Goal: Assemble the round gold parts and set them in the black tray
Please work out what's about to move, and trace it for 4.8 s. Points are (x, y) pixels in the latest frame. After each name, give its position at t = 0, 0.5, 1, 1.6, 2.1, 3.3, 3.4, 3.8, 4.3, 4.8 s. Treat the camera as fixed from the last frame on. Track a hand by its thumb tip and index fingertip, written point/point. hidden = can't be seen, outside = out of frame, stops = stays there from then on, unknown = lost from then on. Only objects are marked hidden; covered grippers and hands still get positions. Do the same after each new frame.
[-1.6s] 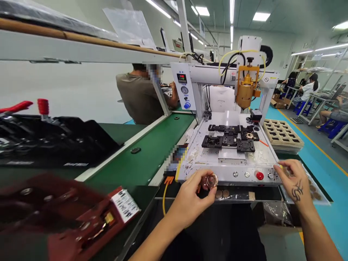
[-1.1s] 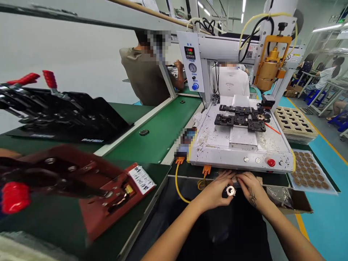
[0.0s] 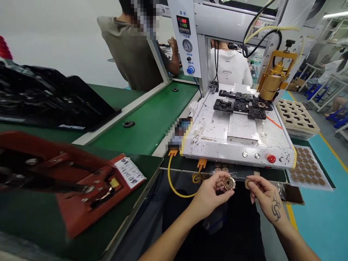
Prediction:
round gold watch case: (229, 184) (228, 192) (229, 196) (230, 198) (231, 199) (212, 192) (209, 192) (193, 187) (189, 164) (145, 165)
thin round bronze disc: (248, 184) (241, 192) (235, 198) (227, 202) (224, 205) (202, 204) (197, 206) (166, 218) (165, 184) (108, 185)
left hand: (233, 192)/(231, 179) (220, 191)/(227, 183) (218, 198)/(226, 186) (218, 201)/(226, 187) (219, 202)/(228, 189) (202, 208)/(202, 210) (197, 210)/(197, 212) (147, 233)/(150, 221) unknown
right hand: (248, 182)/(246, 179) (243, 187)/(245, 193) (237, 192)/(241, 201) (230, 197)/(234, 205) (228, 200)/(232, 208) (203, 206)/(207, 200) (200, 213)/(197, 194) (179, 215)/(160, 210) (163, 195)/(160, 179) (106, 198)/(111, 187)

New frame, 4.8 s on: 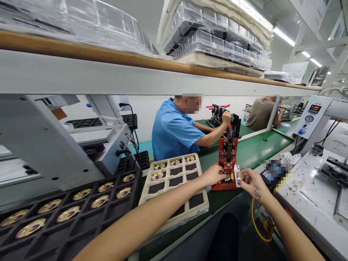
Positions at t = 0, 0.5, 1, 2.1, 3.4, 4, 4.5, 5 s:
round gold watch case: (241, 175) (234, 177) hidden hidden (228, 180) stops
round gold watch case: (227, 177) (220, 179) (197, 175) (215, 193) outside outside hidden hidden
round gold watch case: (158, 175) (158, 175) (158, 175) (158, 175) (158, 175) (158, 175) (233, 188) outside
thin round bronze disc: (241, 175) (233, 176) hidden hidden hidden hidden hidden hidden
left hand: (229, 178)/(226, 177) (225, 182)/(222, 180) (199, 183)/(199, 175) (211, 200)/(220, 191) (33, 229)/(28, 221) (163, 175)/(161, 171) (226, 183)/(230, 189) outside
right hand: (239, 181)/(240, 177) (229, 177)/(231, 176) unknown

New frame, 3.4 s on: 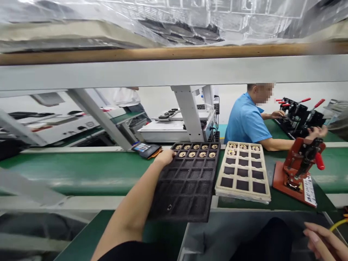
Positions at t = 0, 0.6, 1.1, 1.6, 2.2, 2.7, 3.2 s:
round gold watch case: (232, 152) (232, 150) (333, 204) hidden hidden hidden hidden
left hand: (184, 153)/(183, 149) (234, 151)/(232, 147) (306, 186)/(310, 195) unknown

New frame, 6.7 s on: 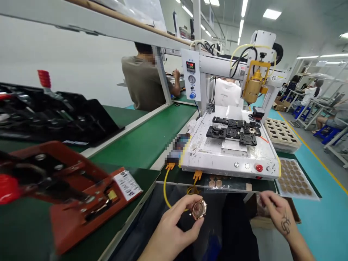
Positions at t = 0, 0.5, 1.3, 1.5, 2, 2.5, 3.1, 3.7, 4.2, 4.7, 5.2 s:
round gold watch case: (199, 210) (207, 204) (216, 198) (215, 198) (217, 194) (217, 198) (212, 209) (213, 212) (214, 214) (215, 213) (208, 211)
thin round bronze disc: hidden hidden hidden hidden hidden (238, 196) (231, 207) (215, 214) (214, 215) (215, 214) (204, 213)
right hand: (261, 196)/(259, 199) (269, 169)/(270, 167) (225, 187)/(219, 184) (220, 189)/(217, 187) (233, 207)/(229, 209) (239, 194)/(237, 191) (232, 201)/(235, 209) (218, 209)/(223, 217) (218, 209)/(222, 217) (219, 210)/(223, 218) (212, 212)/(211, 214)

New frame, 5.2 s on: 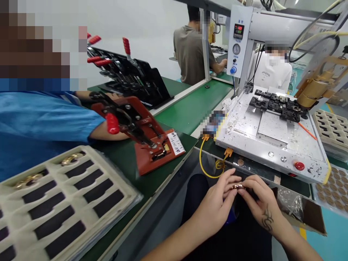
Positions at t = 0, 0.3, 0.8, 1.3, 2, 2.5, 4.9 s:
round gold watch case: (159, 154) (159, 154) (159, 154) (159, 154) (156, 153) (109, 162) hidden
round gold watch case: (237, 186) (226, 187) (202, 183) (179, 160) (153, 151) (139, 157) hidden
round gold watch case: (72, 159) (72, 159) (72, 159) (72, 159) (72, 159) (72, 159) (142, 161)
thin round bronze disc: hidden hidden hidden (135, 160) (150, 154) (95, 165) hidden
thin round bronze disc: (234, 187) (228, 184) (214, 173) (198, 152) (171, 147) (158, 152) hidden
red-handled toggle press lever: (113, 123) (113, 123) (113, 123) (30, 41) (111, 121) stops
left hand: (237, 189)/(237, 171) (230, 186)/(229, 185) (172, 166)/(175, 159) (17, 25)/(66, 78) (165, 148)/(164, 145) (121, 166)/(118, 162) (124, 165)/(127, 165)
right hand: (241, 189)/(239, 190) (230, 185)/(230, 180) (214, 180)/(208, 171) (195, 160)/(195, 151) (170, 148)/(169, 145) (159, 157)/(154, 152) (214, 175)/(217, 181)

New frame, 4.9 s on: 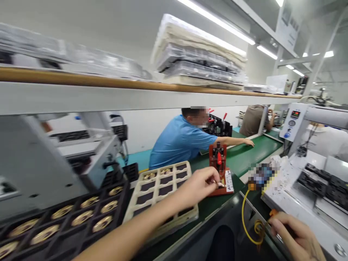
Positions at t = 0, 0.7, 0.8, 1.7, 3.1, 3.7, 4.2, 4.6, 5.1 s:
round gold watch case: hidden outside outside outside (287, 227) (287, 252) (284, 247) (288, 245) (291, 253)
round gold watch case: (220, 185) outside outside outside outside stops
thin round bronze disc: hidden hidden hidden hidden (301, 234) hidden hidden hidden outside
left hand: (215, 183)/(216, 184) outside outside outside (281, 235)/(286, 229) outside/(288, 254) (282, 260)/(285, 252) outside/(291, 253) outside/(290, 251)
right hand: (270, 223)/(270, 234) outside outside outside outside (297, 248)/(288, 236) (289, 260)/(279, 254) outside outside

